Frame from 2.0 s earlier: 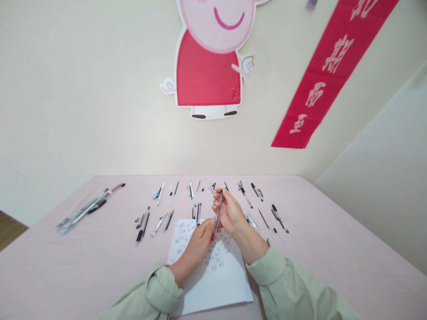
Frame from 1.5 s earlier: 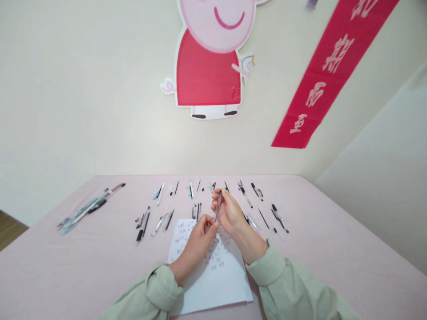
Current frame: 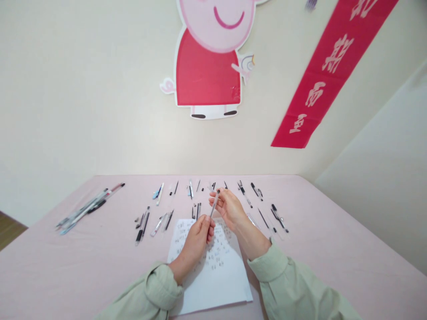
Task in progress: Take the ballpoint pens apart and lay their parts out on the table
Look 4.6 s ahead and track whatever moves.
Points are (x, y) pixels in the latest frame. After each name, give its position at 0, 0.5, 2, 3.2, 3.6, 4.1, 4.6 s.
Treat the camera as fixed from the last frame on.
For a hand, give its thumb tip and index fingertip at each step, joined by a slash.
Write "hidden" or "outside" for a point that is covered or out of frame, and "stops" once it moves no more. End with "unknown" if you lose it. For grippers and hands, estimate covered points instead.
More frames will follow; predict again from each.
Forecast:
clear pen barrel: (213, 207) (214, 214) (211, 216) hidden (193, 201) (210, 207) (232, 212)
thin black pen refill: hidden hidden hidden (229, 196) (224, 206) stops
right hand: (220, 188)/(220, 191) (219, 190)/(218, 193) (218, 199)/(217, 203) (240, 205)/(235, 205) (232, 212)/(230, 210) (222, 209)/(218, 211) (233, 210)/(232, 211)

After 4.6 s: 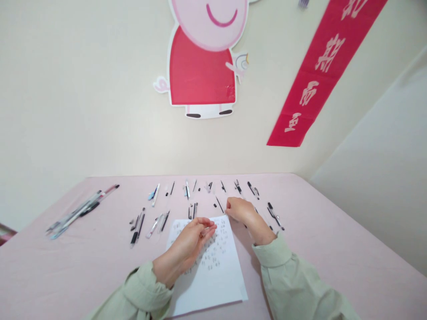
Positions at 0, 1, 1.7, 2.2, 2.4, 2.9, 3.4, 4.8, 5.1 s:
white pen: hidden hidden hidden hidden hidden hidden (80, 212) (200, 210) (205, 207)
left hand: (208, 233)/(209, 223) (213, 223)/(219, 232) (218, 225)/(220, 236) (215, 257)/(213, 270) (174, 231)/(174, 239) (74, 224)/(71, 223) (74, 226)/(67, 229) (198, 218)/(197, 228) (199, 214)/(202, 227)
right hand: (230, 210)/(228, 210) (222, 207)/(223, 207) (224, 202)/(221, 203) (198, 223)/(198, 230) (198, 224)/(199, 231) (198, 224)/(199, 232) (198, 224)/(199, 232) (207, 196)/(205, 202) (211, 193)/(209, 198)

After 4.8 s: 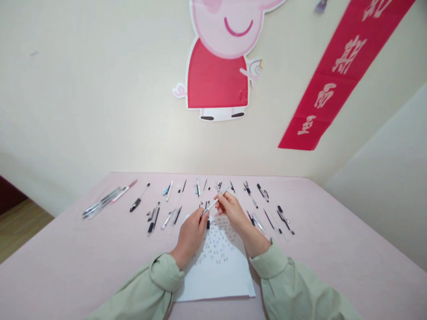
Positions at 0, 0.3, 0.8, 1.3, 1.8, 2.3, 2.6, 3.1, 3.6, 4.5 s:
white pen: (211, 206) (215, 204) (227, 194) (217, 200) (218, 198) (218, 196) (218, 196) (218, 195) (217, 196) (247, 179)
left hand: (208, 214)/(207, 223) (210, 210)/(212, 222) (214, 214)/(214, 214) (212, 211)/(210, 218) (209, 210)/(209, 216) (207, 205)/(208, 216) (205, 202)/(207, 214) (207, 203)/(207, 215) (202, 201)/(209, 217) (201, 201)/(202, 208)
right hand: (218, 194)/(216, 199) (222, 191)/(220, 196) (229, 185)/(227, 191) (223, 189)/(219, 193) (231, 184)/(227, 189) (231, 184)/(227, 188) (231, 184)/(227, 187) (231, 184)/(226, 187) (231, 184)/(227, 188) (263, 171)/(259, 174)

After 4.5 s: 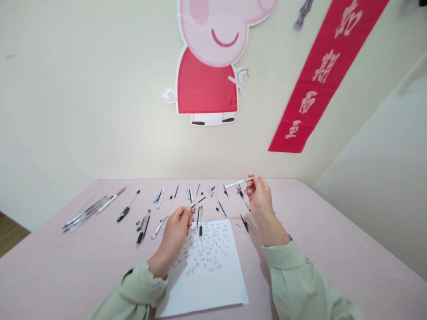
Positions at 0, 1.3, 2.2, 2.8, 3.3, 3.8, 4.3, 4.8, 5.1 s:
white pen: (239, 182) (203, 229) (149, 199) (144, 195) stops
black-grip clear pen: (129, 206) (129, 206) (129, 206) hidden hidden hidden (113, 207) (194, 222) (195, 223)
left hand: (193, 207)/(195, 214) (200, 214)/(207, 218) (155, 202)/(157, 200) (143, 201)/(144, 193) (144, 203)/(140, 198) (136, 199)/(135, 196) (120, 207)/(119, 212) (200, 225)/(200, 231) (195, 226)/(198, 233)
right hand: (254, 175)/(250, 178) (206, 210)/(210, 215) (200, 230)/(204, 237) (201, 229)/(203, 235) (201, 229)/(203, 235) (202, 228)/(203, 235) (201, 229)/(203, 235) (197, 213)/(196, 221) (194, 215)/(195, 224)

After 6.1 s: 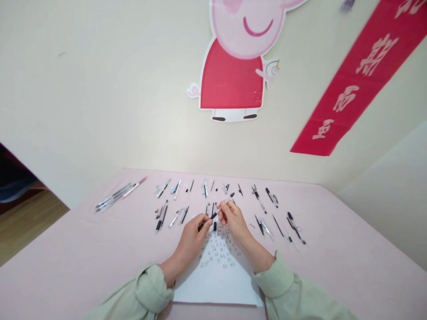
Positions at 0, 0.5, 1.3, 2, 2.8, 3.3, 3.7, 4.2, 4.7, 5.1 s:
black-grip clear pen: (219, 211) (222, 206) (223, 207) (223, 207) (252, 195) (219, 216) (229, 203) (214, 223) (209, 230) (188, 210)
black pen cap: (201, 226) (201, 225) (201, 224) hidden hidden hidden hidden (202, 232) (201, 238) hidden
left hand: (212, 221)/(212, 229) (215, 220)/(216, 232) (215, 219)/(211, 226) (214, 218)/(214, 228) (212, 220)/(212, 226) (212, 219)/(213, 225) (209, 216)/(213, 221) (206, 213)/(213, 219) (213, 221)/(215, 221) (193, 210)/(196, 205)
right hand: (222, 201)/(218, 208) (223, 201)/(219, 208) (223, 201)/(219, 209) (224, 201)/(220, 209) (254, 189)/(251, 193) (218, 205)/(219, 210) (228, 200)/(228, 204) (210, 218)/(214, 220) (219, 208)/(215, 210) (222, 207)/(219, 209)

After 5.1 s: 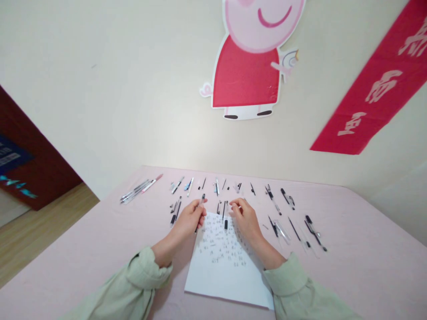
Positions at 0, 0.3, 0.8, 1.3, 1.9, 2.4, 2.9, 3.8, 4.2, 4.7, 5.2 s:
black-grip clear pen: (200, 206) (164, 196) (160, 205) (158, 205) stops
pink and white pen: (153, 182) (153, 182) (153, 182) (153, 182) (153, 182) (154, 182) (159, 186) (227, 200) (221, 208) (228, 207) (229, 206)
left hand: (205, 207)/(208, 202) (166, 199)/(168, 193) (161, 209)/(156, 199) (160, 211)/(155, 203) (149, 198)/(149, 196) (150, 191)/(146, 191) (158, 186)/(159, 185) (219, 206)/(221, 208) (217, 204)/(220, 203) (214, 201)/(216, 202) (216, 202)/(220, 202)
right hand: (233, 205)/(230, 207) (232, 206)/(229, 208) (232, 206)/(229, 208) (233, 206)/(229, 209) (233, 207)/(229, 209) (233, 207)/(229, 209) (232, 207)/(228, 209) (229, 205)/(224, 207) (226, 214)/(221, 218) (239, 209)/(239, 216) (239, 208)/(237, 210)

